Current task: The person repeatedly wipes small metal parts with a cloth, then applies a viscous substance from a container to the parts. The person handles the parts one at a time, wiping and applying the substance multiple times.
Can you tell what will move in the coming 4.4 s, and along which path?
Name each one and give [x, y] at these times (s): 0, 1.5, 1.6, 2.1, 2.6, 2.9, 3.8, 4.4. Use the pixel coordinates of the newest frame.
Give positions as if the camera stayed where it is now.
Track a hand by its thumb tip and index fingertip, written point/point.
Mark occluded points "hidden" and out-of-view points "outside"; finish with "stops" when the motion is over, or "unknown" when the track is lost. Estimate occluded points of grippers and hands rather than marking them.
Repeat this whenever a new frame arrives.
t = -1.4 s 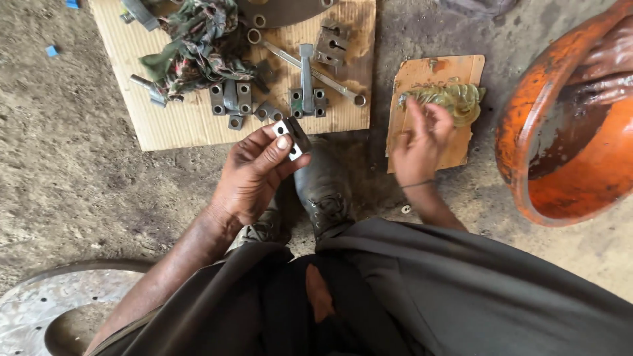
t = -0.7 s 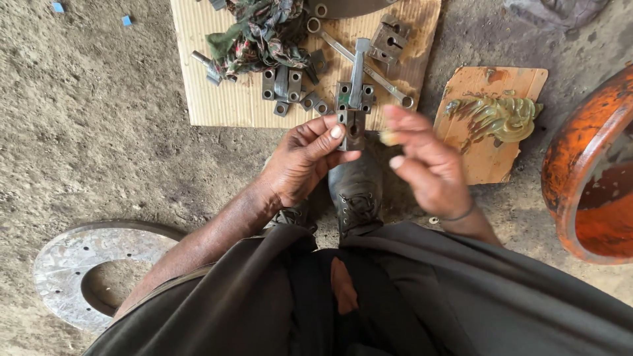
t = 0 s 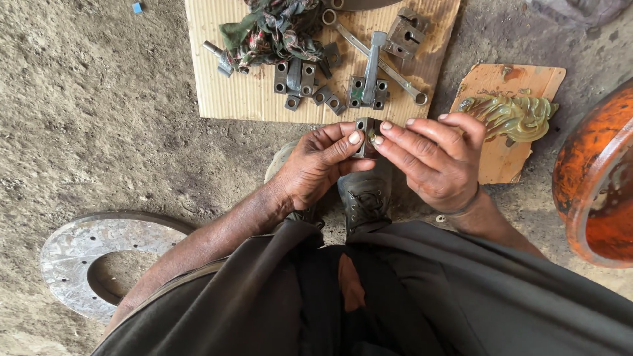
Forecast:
slotted metal block: [368, 137] [364, 132] [368, 131] [428, 52] [427, 56] stops
slotted metal block with green paint: [405, 35] [405, 35] [405, 35] [405, 35] [402, 84] [380, 117] [356, 127] [367, 133]
left hand: [354, 136]/[368, 133] [363, 147]/[347, 112] [363, 145]/[344, 106] [351, 136]/[348, 121] [346, 113]/[351, 104] [360, 115]/[365, 104] [338, 133]/[349, 129] [346, 134]/[358, 131]
right hand: [394, 145]/[382, 139] [364, 158]/[369, 114] [368, 152]/[376, 110] [410, 58]/[450, 19] [427, 77]/[422, 65] [403, 100]/[400, 98] [498, 130]/[503, 95] [478, 125]/[475, 110]

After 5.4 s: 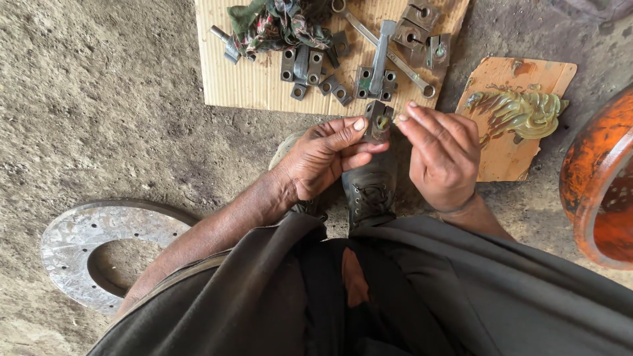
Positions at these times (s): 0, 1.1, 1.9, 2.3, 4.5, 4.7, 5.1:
slotted metal block with green paint: [378, 123] [381, 131] [346, 103] [348, 101] [405, 116] [400, 119] [391, 119]
grey metal lever with pivot pin: [232, 46] [232, 46] [232, 46] [232, 46] [232, 46] [232, 46] [257, 25]
left hand: [357, 124]/[371, 123] [366, 144]/[378, 110] [335, 90]/[345, 96] [336, 92]/[351, 99] outside [222, 18]/outside [260, 64]/[238, 44]
right hand: [413, 128]/[401, 117] [506, 126]/[500, 111] [377, 155]/[355, 113] [375, 130]/[355, 101] [425, 122]/[414, 92] [420, 124]/[409, 95] [411, 125]/[399, 93]

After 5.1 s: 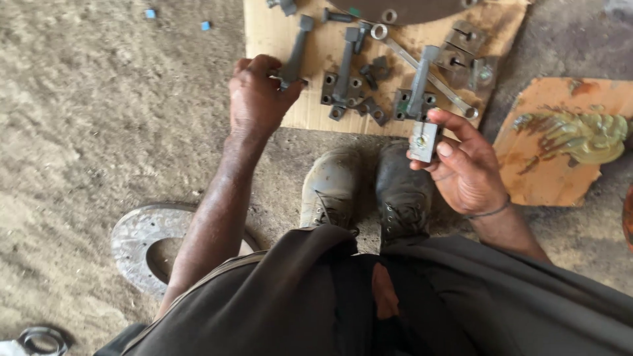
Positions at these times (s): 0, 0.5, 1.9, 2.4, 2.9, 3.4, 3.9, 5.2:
slotted metal block with green paint: [424, 141] [399, 130] [326, 115] [365, 130] [370, 118] [372, 118] [370, 134] [376, 148]
grey metal lever with pivot pin: [297, 51] [295, 57] [295, 57] [295, 57] [300, 55] [297, 69] [329, 101] [345, 119]
left hand: [297, 84]/[278, 66] [297, 92]/[272, 73] [324, 133]/[323, 116] [370, 161]/[344, 110] [308, 57]/[282, 57] [298, 79]/[295, 79] [338, 109]/[323, 90] [357, 135]/[339, 109]
right hand: [445, 148]/[433, 116] [412, 143]/[410, 106] [360, 127]/[351, 104] [387, 128]/[369, 107] [391, 116]/[369, 103] [393, 116]/[371, 106] [384, 141]/[370, 121] [381, 147]/[368, 129]

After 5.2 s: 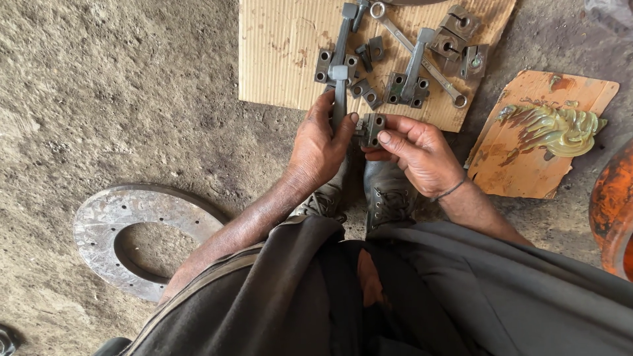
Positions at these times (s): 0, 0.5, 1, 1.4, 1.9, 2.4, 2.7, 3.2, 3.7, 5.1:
slotted metal block with green paint: [372, 131] [370, 129] [367, 125] [371, 125] [373, 120] [370, 116] [368, 112] [392, 101] [387, 104] [356, 89]
grey metal lever with pivot pin: [340, 100] [347, 95] [349, 93] [359, 91] [357, 88] [346, 79] [345, 82] [352, 86] [371, 127] [356, 125]
left hand: [352, 117]/[334, 91] [358, 117]/[338, 84] [354, 113]/[344, 83] [353, 106]/[355, 81] [359, 109]/[356, 79] [349, 102]/[358, 72] [346, 100]/[359, 78] [362, 103]/[362, 84] [373, 105]/[379, 98] [351, 97]/[360, 98]
right hand: [378, 129]/[365, 111] [373, 138]/[371, 109] [374, 140]/[374, 110] [374, 139]/[375, 109] [375, 135]/[381, 100] [379, 142]/[385, 103] [376, 144]/[382, 119] [394, 118]/[422, 73] [402, 109]/[414, 71] [389, 116]/[381, 110]

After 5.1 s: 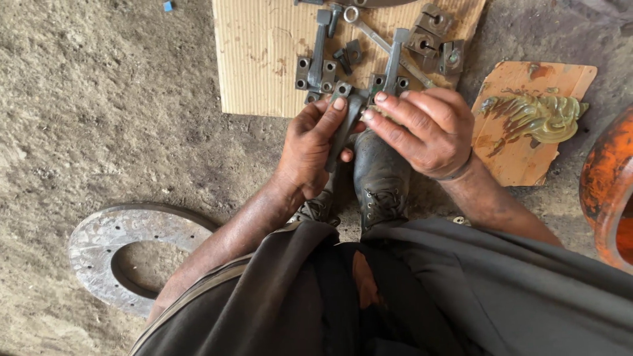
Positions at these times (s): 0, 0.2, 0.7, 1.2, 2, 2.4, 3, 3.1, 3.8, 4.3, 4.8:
slotted metal block: [451, 57] [451, 57] [455, 53] [466, 80] [429, 103] [407, 111] [387, 119] [391, 119] [389, 122] stops
slotted metal block with green paint: [341, 95] [338, 97] [338, 98] [342, 98] [347, 102] [343, 99] [348, 99] [351, 98] [358, 99] [358, 95] [357, 93]
grey metal lever with pivot pin: [343, 131] [342, 133] [340, 133] [344, 133] [348, 136] [345, 132] [354, 125] [356, 123] [363, 123] [363, 116] [367, 112]
left hand: [337, 103]/[346, 103] [333, 102]/[345, 106] [334, 106]/[340, 109] [339, 109]/[343, 108] [344, 112]/[348, 102] [342, 110]/[344, 99] [349, 113]/[337, 91] [350, 113]/[338, 90] [356, 117]/[346, 87] [350, 114]/[345, 76] [353, 110]/[350, 76]
right hand: [375, 119]/[366, 114] [373, 129]/[366, 122] [436, 54]/[465, 28] [461, 95]/[483, 57] [449, 111]/[415, 97] [416, 127]/[410, 86] [390, 135]/[392, 93] [390, 134]/[392, 95] [393, 135]/[394, 102] [396, 131]/[396, 102] [391, 128]/[390, 102]

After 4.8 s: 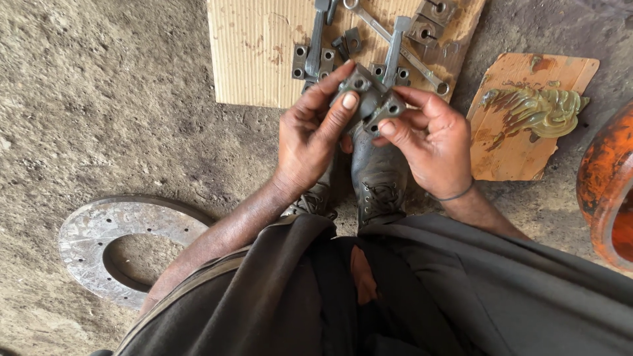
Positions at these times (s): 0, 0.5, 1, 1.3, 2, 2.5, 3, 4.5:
slotted metal block: [384, 113] [397, 112] [389, 114] [395, 104] [377, 104] [370, 80] [393, 115] [387, 139]
slotted metal block with green paint: [356, 85] [362, 99] [353, 100] [357, 93] [340, 93] [329, 80] [358, 106] [368, 123]
grey metal lever with pivot pin: [366, 105] [369, 122] [358, 135] [362, 130] [348, 126] [352, 112] [366, 139] [377, 132]
left hand: [351, 103]/[349, 67] [358, 119]/[362, 83] [358, 116]/[353, 103] [361, 113]/[357, 91] [352, 114]/[355, 87] [349, 97]/[352, 81] [365, 129]/[368, 92] [375, 149]/[373, 115]
right hand: [390, 122]/[389, 95] [392, 129]/[399, 93] [387, 122]/[387, 90] [393, 117]/[394, 84] [380, 131]/[391, 73] [386, 130]/[395, 100] [378, 155]/[385, 95] [370, 169]/[363, 71]

